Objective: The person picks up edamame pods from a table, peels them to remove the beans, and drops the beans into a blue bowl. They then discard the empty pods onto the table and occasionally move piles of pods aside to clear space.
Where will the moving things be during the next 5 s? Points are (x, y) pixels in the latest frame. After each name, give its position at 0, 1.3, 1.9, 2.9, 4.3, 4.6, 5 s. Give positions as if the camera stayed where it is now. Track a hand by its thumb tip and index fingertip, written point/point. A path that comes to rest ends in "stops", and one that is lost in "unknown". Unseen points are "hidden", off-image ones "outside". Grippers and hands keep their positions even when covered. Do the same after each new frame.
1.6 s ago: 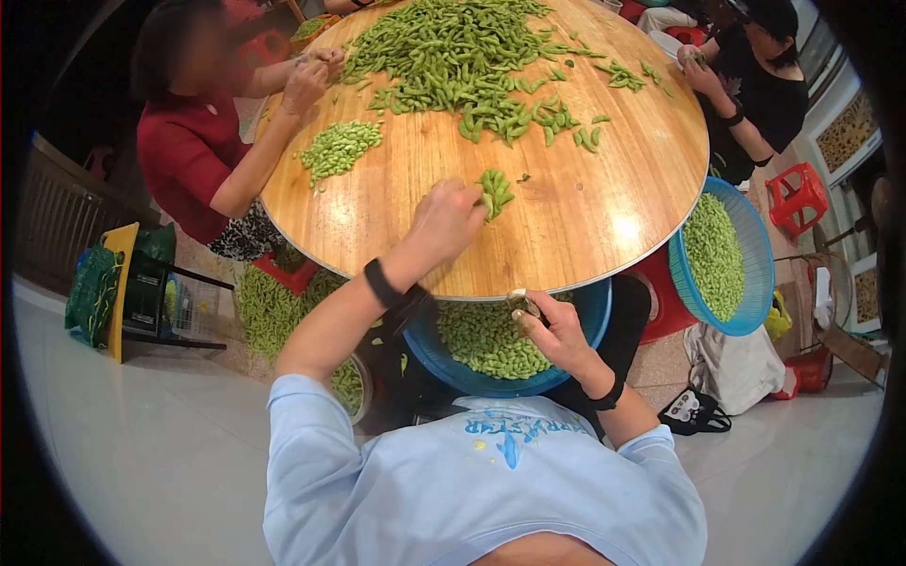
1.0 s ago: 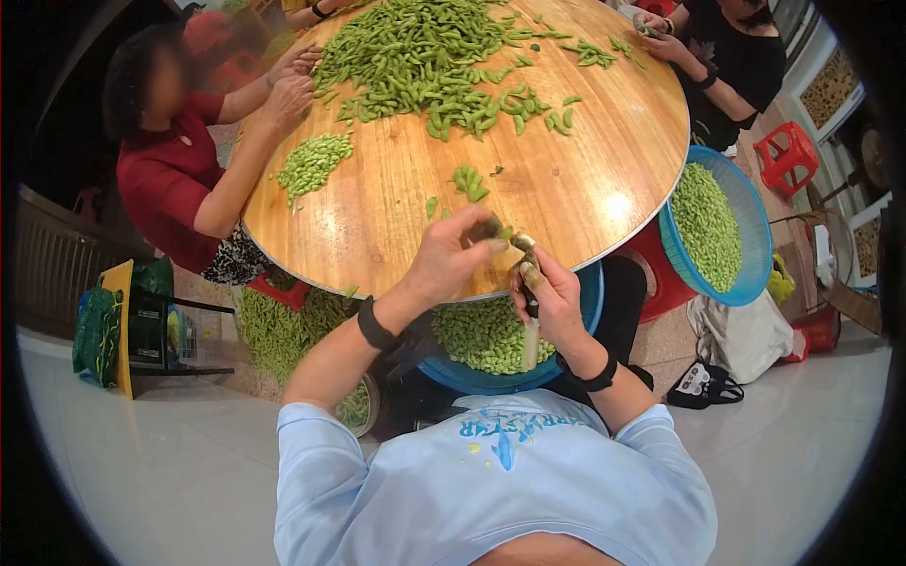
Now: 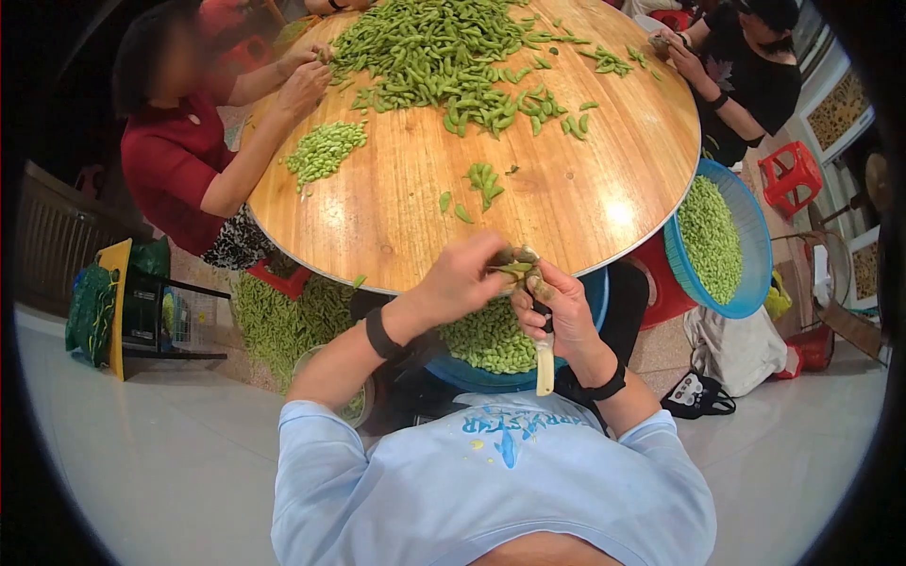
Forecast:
small knife with cream handle: (545, 344) (538, 305) (538, 313) (531, 325) (529, 335) stops
green edamame pod: (517, 267) (520, 299) (516, 313) hidden hidden hidden hidden
green edamame pod: (444, 201) (444, 201) (444, 201) hidden hidden (425, 229) (329, 276)
green edamame pod: (463, 214) (463, 214) (463, 214) hidden hidden hidden (350, 284)
left hand: (506, 270)/(505, 260) (506, 314)/(509, 305) (503, 326)/(522, 307) (468, 212)/(453, 211) (444, 204)/(446, 191) (417, 247)/(417, 231) (328, 290)/(329, 279)
right hand: (537, 280)/(519, 263) (520, 306)/(525, 277) (526, 321)/(521, 297) (517, 333)/(517, 315) (520, 284)/(505, 264) stops

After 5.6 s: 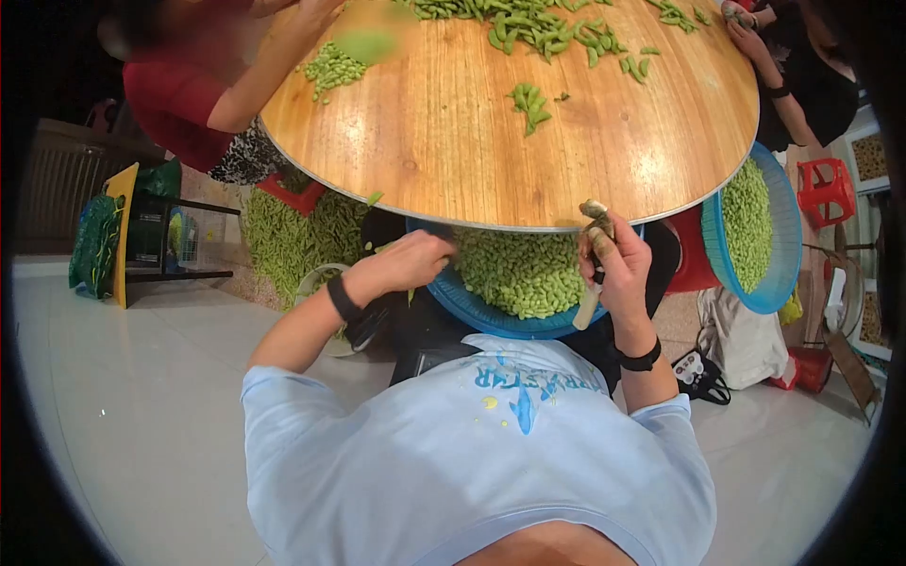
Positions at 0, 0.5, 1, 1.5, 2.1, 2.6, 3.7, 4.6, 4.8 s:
small knife with cream handle: (595, 287) (621, 295) (613, 308) (561, 307) (558, 303) (569, 294) (575, 233) (577, 289) (587, 287)
green edamame pod: hidden hidden (479, 287) (540, 235) (544, 221) (546, 226) (550, 223) hidden hidden
left hand: (443, 261)/(452, 254) (476, 284)/(474, 278) (481, 304)/(471, 298) (528, 241)/(535, 221) (533, 222)/(529, 199) (540, 226)/(536, 206) (537, 226)/(545, 214) (537, 129)/(542, 128) (532, 117)/(535, 107)
right hand: (595, 234)/(582, 209) (633, 247)/(623, 225) (618, 260)/(608, 238) (559, 255)/(543, 217) (558, 248)/(540, 211) (560, 249)/(543, 221) (556, 232)/(564, 209) (564, 253)/(554, 228) (585, 239)/(569, 215)

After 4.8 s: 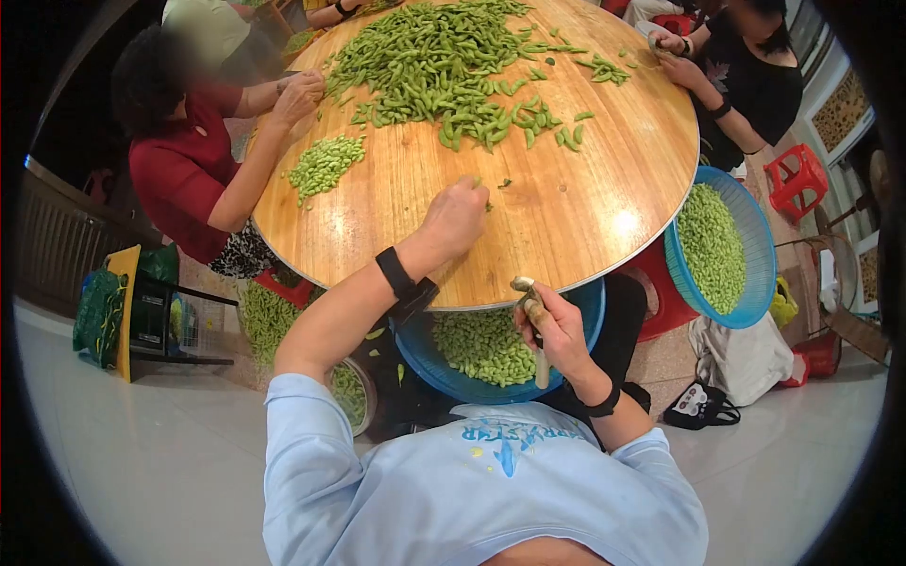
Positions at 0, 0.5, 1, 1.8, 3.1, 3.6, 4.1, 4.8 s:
small knife with cream handle: (539, 347) (529, 335) (527, 331) (527, 316) (528, 338) (531, 346) (524, 345) (508, 307)
green edamame pod: (486, 205) (514, 267) (510, 280) hidden hidden hidden hidden hidden
green edamame pod: hidden hidden (472, 208) (472, 208) (518, 261) (509, 266) (507, 272) (496, 300)
left hand: (478, 207)/(479, 198) (508, 269)/(505, 273) (498, 274)/(501, 276) (474, 233)/(458, 229) (500, 265)/(506, 265) (493, 280)/(497, 265) (495, 272)/(502, 278) (486, 312)/(486, 309)
right hand: (530, 306)/(515, 288) (525, 287)/(513, 256) (513, 297)/(505, 268) (506, 323)/(504, 299) (526, 278)/(510, 255) (522, 278)/(515, 273) (523, 284)/(507, 268) (505, 309)/(498, 282)

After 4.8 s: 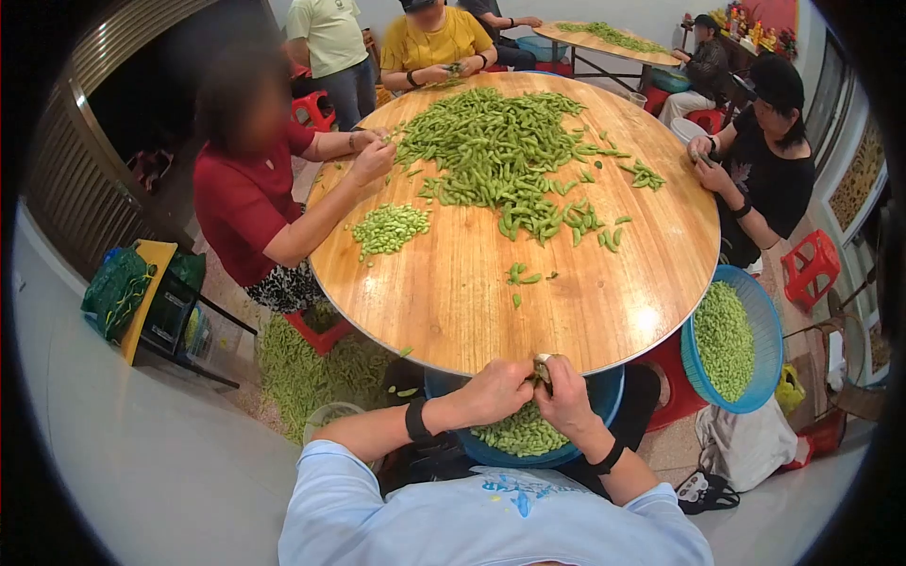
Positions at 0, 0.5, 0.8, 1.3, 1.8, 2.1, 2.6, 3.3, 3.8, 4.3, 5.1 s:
small knife with cream handle: (546, 381) (522, 420) (546, 416) (580, 417) (563, 404) (555, 406) (554, 407) (560, 384) (555, 403) (572, 420) (554, 397)
green edamame pod: (539, 372) (506, 420) (422, 389) hidden hidden hidden hidden hidden hidden hidden hidden
green edamame pod: (531, 280) (531, 280) (531, 280) (547, 308) (564, 338) (546, 348) (538, 355) (541, 371) hidden hidden hidden
green edamame pod: hidden hidden hidden hidden (514, 275) (514, 275) (514, 275) (514, 275) (514, 275) (506, 269) (549, 334)
left hand: (528, 382)/(527, 380) (488, 428)/(495, 424) (413, 417)/(417, 411) (526, 280)/(525, 277) (555, 342)/(555, 333) (541, 352)/(539, 338) (534, 356)/(531, 325) (538, 366)/(542, 342) (468, 377)/(461, 374) (504, 272)/(497, 269) (541, 339)/(543, 336)
right hand: (542, 382)/(541, 358) (520, 426)/(511, 413) (536, 422)/(538, 409) (572, 388)/(563, 369) (571, 356)/(561, 339) (558, 360)/(547, 341) (549, 368)/(537, 348) (547, 383)/(552, 359) (533, 414)/(545, 389) (572, 386)/(560, 366) (557, 352)/(548, 325)

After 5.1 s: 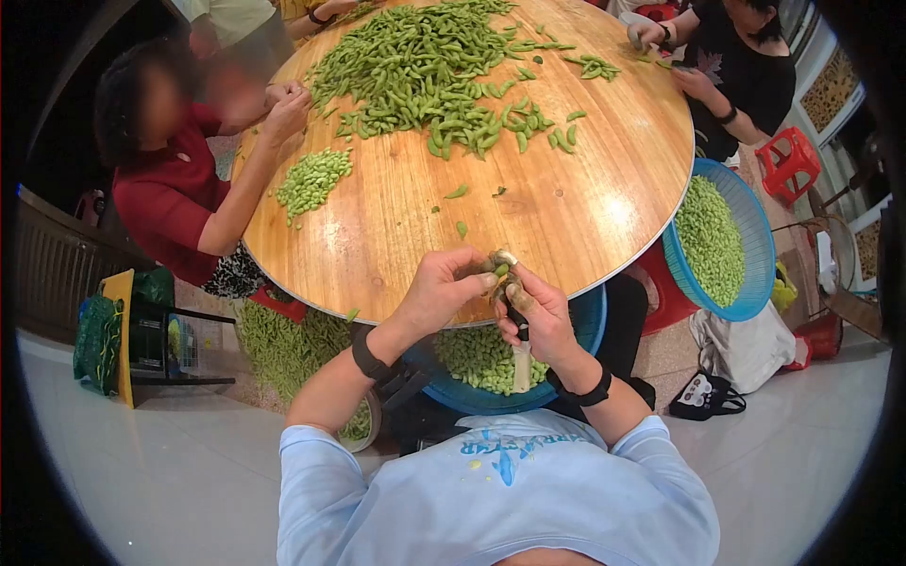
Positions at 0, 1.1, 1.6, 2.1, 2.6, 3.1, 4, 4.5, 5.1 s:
small knife with cream handle: (521, 344) (524, 346) (524, 374) (518, 361) (521, 353) (514, 353) (538, 318) (520, 330) (537, 384)
green edamame pod: (501, 269) (498, 285) (499, 290) (503, 303) (504, 311) (503, 314) (497, 325) (482, 316) hidden
left hand: (492, 276)/(495, 272) (485, 284)/(494, 276) (485, 314)/(483, 291) (486, 323)/(489, 304) (492, 335)/(489, 321) (490, 332)/(491, 320) (489, 329)/(487, 316) (485, 327)/(486, 308) (439, 220)/(436, 211)
right hand: (515, 289)/(499, 257) (511, 300)/(493, 270) (515, 300)/(500, 287) (514, 297)/(503, 292) (510, 306)/(508, 299) (509, 310)/(510, 300) (522, 321)/(523, 308) (496, 339)/(498, 324) (515, 339)/(507, 339)

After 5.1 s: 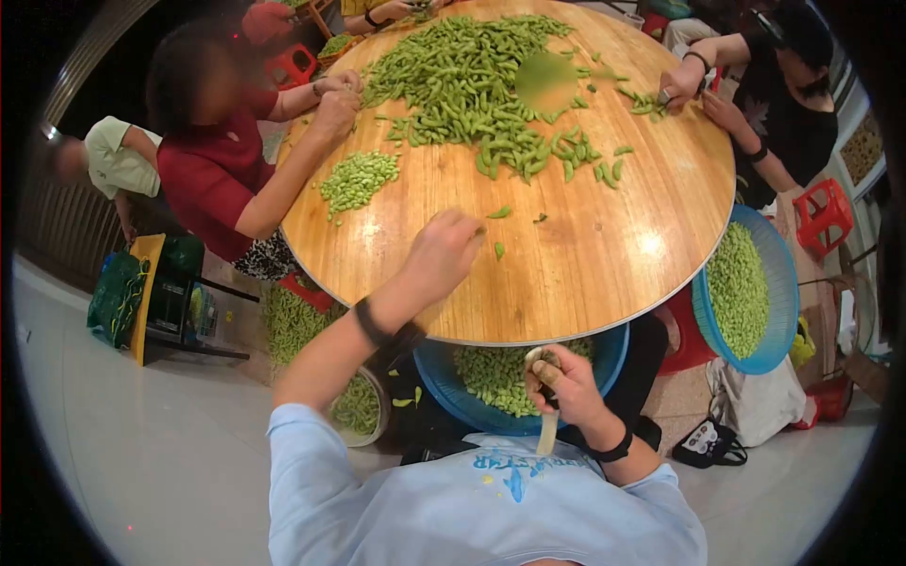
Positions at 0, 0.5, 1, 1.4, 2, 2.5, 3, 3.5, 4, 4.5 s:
small knife with cream handle: (549, 412) (553, 383) (543, 374) (542, 373) (562, 350) (583, 382) (577, 376) (595, 367) (588, 366) (567, 334)
green edamame pod: (498, 214) (520, 264) (530, 300) (527, 309) (544, 330) (372, 279) (372, 279) hidden hidden hidden
left hand: (479, 240)/(478, 231) (514, 275)/(514, 268) (522, 307)/(525, 297) (518, 312)/(524, 301) (530, 328)/(534, 322) (565, 318)/(574, 258) (527, 275)/(495, 212) (333, 304)/(300, 287) (399, 326)/(375, 281) (464, 333)/(450, 276)
right hand: (536, 366)/(528, 365) (560, 333)/(548, 304) (542, 323)/(534, 287) (538, 329)/(528, 294) (545, 339)/(551, 316) (564, 382)/(572, 364) (559, 378)/(566, 360) (581, 364)/(580, 354) (587, 340)/(585, 330) (556, 334)/(554, 322)

